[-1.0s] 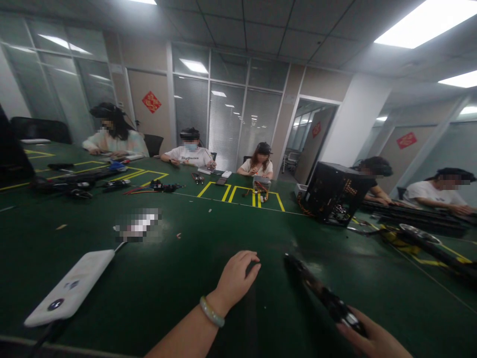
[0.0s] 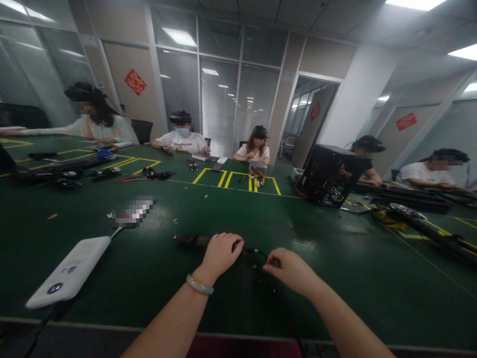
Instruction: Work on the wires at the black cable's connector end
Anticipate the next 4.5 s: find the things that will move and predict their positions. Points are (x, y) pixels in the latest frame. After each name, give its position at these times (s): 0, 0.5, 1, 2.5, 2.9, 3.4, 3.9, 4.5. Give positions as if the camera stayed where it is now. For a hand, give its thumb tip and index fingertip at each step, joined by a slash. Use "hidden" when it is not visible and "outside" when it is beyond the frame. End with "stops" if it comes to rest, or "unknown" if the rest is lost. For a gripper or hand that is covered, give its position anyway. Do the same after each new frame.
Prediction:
left hand: (242, 242)/(243, 242) (242, 254)/(247, 248) (244, 253)/(249, 249) (248, 254)/(251, 252) stops
right hand: (267, 267)/(270, 267) (254, 252)/(254, 253) (257, 254)/(256, 255) (254, 255)/(255, 251) (255, 257)/(255, 258) stops

